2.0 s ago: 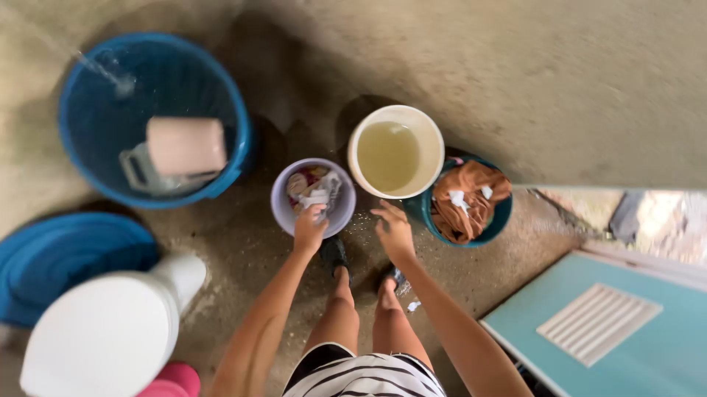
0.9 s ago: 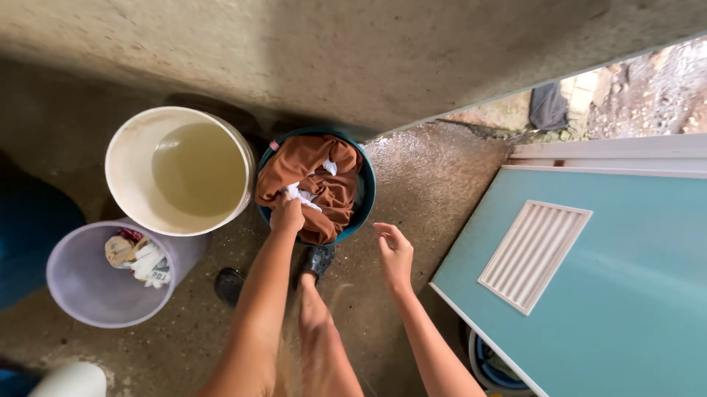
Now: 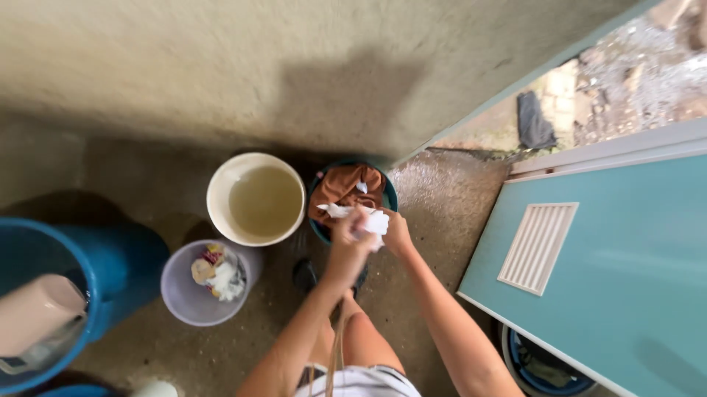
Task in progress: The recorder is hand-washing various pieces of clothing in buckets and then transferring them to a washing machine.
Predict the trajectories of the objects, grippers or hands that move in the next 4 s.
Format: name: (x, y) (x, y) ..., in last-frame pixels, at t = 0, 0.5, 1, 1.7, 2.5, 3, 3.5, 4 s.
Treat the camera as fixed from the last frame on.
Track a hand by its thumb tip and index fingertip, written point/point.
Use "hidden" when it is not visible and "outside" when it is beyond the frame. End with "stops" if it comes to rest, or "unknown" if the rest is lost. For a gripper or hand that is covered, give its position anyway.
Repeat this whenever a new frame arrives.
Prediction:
small white cloth: (367, 219) (374, 201) (403, 203) (388, 189) (401, 222) (355, 229) (316, 235) (283, 240)
left hand: (375, 237)/(363, 231) (362, 241)/(359, 196) (394, 238)/(401, 198) (381, 184)/(389, 176) (470, 290)/(471, 288) (414, 248)/(412, 245) (411, 244)/(415, 240) (240, 262)/(240, 258)
right hand: (374, 225)/(375, 211) (394, 230)/(391, 199) (447, 201)/(401, 198) (386, 214)/(394, 202) (391, 245)/(378, 239) (384, 210)/(379, 198) (389, 225)/(378, 204) (267, 246)/(272, 239)

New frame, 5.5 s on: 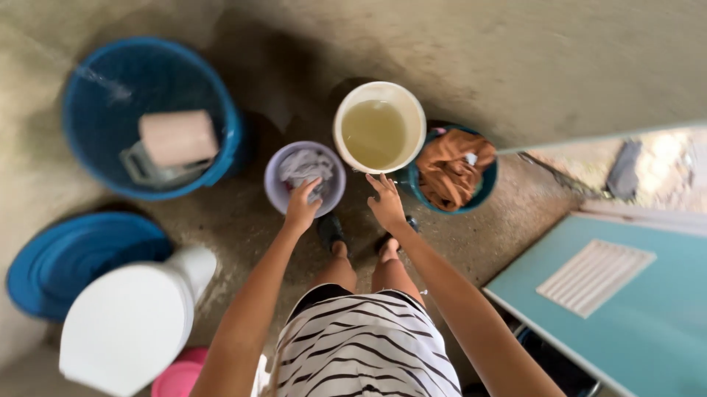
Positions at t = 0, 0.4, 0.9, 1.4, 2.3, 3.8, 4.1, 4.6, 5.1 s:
brown garment: (452, 168) (452, 168) (452, 168) (472, 165) (492, 171) (627, 206) (660, 201) (645, 187) (656, 194)
left hand: (321, 201)/(320, 178) (437, 184)/(445, 175) (450, 167)/(455, 164) (455, 172)/(445, 163) (452, 194)/(458, 190) (523, 163)/(527, 155) (583, 158)/(595, 146) (674, 117)/(681, 105) outside
right hand: (370, 199)/(368, 173) (488, 207)/(495, 190) (532, 215)/(534, 204) (504, 220)/(502, 212) (522, 182)/(518, 172) outside outside (661, 227)/(683, 209) (632, 190)/(701, 135)

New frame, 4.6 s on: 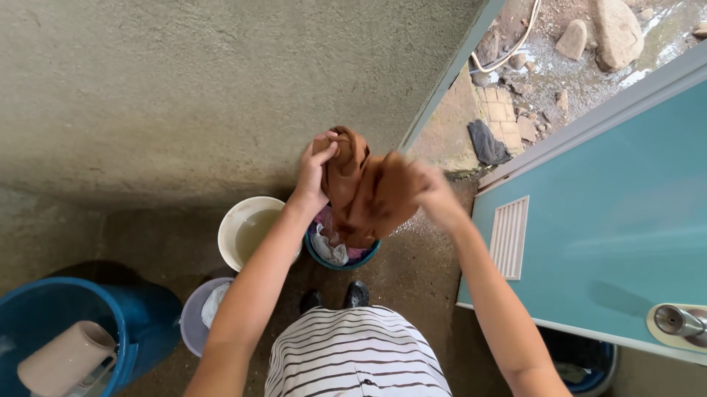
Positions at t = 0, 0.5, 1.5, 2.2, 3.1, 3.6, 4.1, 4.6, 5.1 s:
brown garment: (368, 190) (355, 195) (381, 192) (366, 190) (400, 188) (344, 195) (288, 241) (226, 317) (231, 317)
left hand: (337, 146)/(336, 137) (364, 150)/(366, 141) (356, 221)/(353, 187) (388, 183)/(378, 144) (328, 174)/(339, 172) (337, 176)/(353, 168) (235, 262)/(246, 250) (187, 378)/(163, 363) (213, 356)/(200, 346)
right hand: (413, 203)/(411, 184) (363, 196)/(365, 144) (423, 143)/(437, 139) (360, 186)/(363, 165) (451, 187)/(448, 187) (376, 235)/(388, 175) (308, 235)/(304, 225) (188, 312)/(184, 303) (199, 336)/(192, 305)

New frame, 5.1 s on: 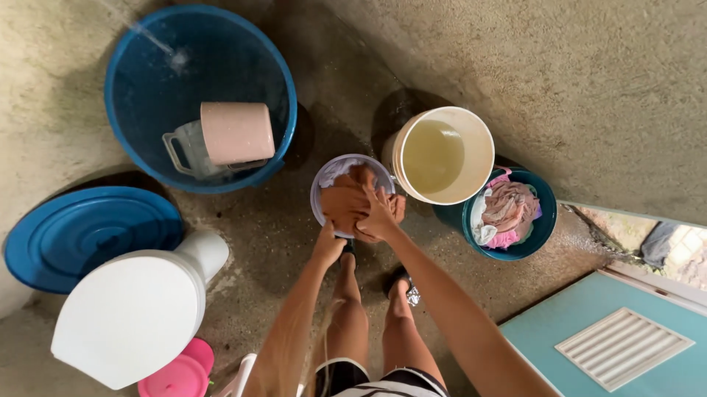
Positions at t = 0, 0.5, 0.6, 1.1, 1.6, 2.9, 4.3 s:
dusty pink garment: (509, 205) (509, 205) (509, 205) (509, 205) (509, 205) (692, 285) (684, 275)
left hand: (343, 240)/(332, 218) (360, 232)/(355, 211) (383, 221)/(381, 203) (548, 254)/(555, 247) (533, 241)/(533, 237) outside outside/(706, 257)
right hand: (357, 222)/(365, 185) (391, 234)/(394, 202) (420, 237)/(426, 207) (597, 306)/(607, 290) (622, 302)/(623, 292) (640, 294)/(692, 278) outside

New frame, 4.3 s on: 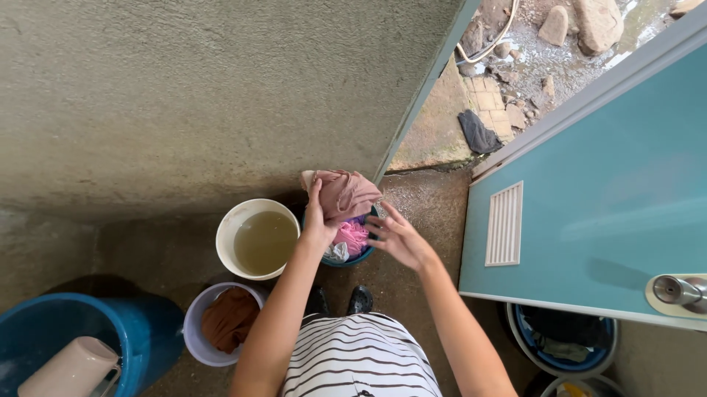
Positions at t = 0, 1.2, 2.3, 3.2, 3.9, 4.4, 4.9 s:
dusty pink garment: (345, 194) (377, 190) hidden (346, 215) (258, 319) (232, 322) (228, 316)
left hand: (316, 180)/(332, 179) (374, 178)/(368, 167) (388, 241)/(388, 238) (333, 207)/(334, 198) (196, 348)/(199, 347) (167, 371)/(151, 375) (207, 344)/(190, 338)
right hand: (386, 219)/(380, 201) (401, 154)/(384, 166) (331, 188)/(342, 198) (351, 179)/(341, 198) (226, 312)/(229, 308) (211, 333)/(208, 308) (238, 316)/(231, 297)

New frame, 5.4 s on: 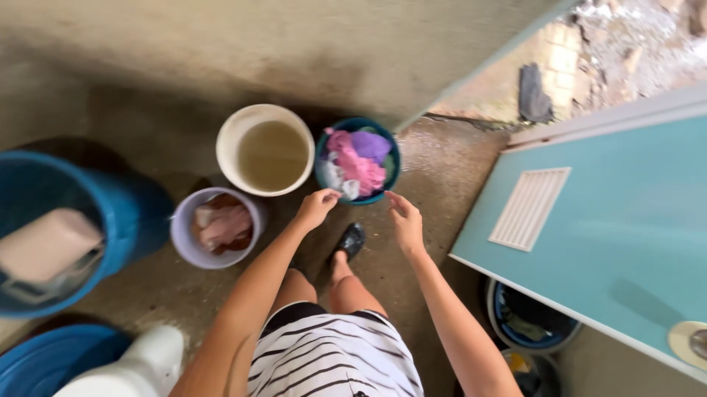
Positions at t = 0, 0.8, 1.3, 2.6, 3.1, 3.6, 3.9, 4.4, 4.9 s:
bright pink garment: (356, 163) (357, 164) (371, 159) (431, 145) (413, 164) (401, 150) (407, 149) (427, 164) (409, 189)
left hand: (336, 199)/(339, 194) (357, 164)/(359, 156) (376, 160)/(377, 152) (408, 160)/(402, 133) (402, 179)/(402, 142) (376, 122)/(419, 139) (385, 112)/(408, 122) (449, 175)/(441, 176) (436, 230)/(435, 224)
right hand: (391, 211)/(388, 193) (399, 179)/(397, 172) (405, 177)/(404, 170) (467, 154)/(464, 132) (459, 154)/(436, 142) (405, 158)/(412, 138) (428, 159)/(427, 140) (432, 139)/(427, 149) (390, 148)/(390, 159)

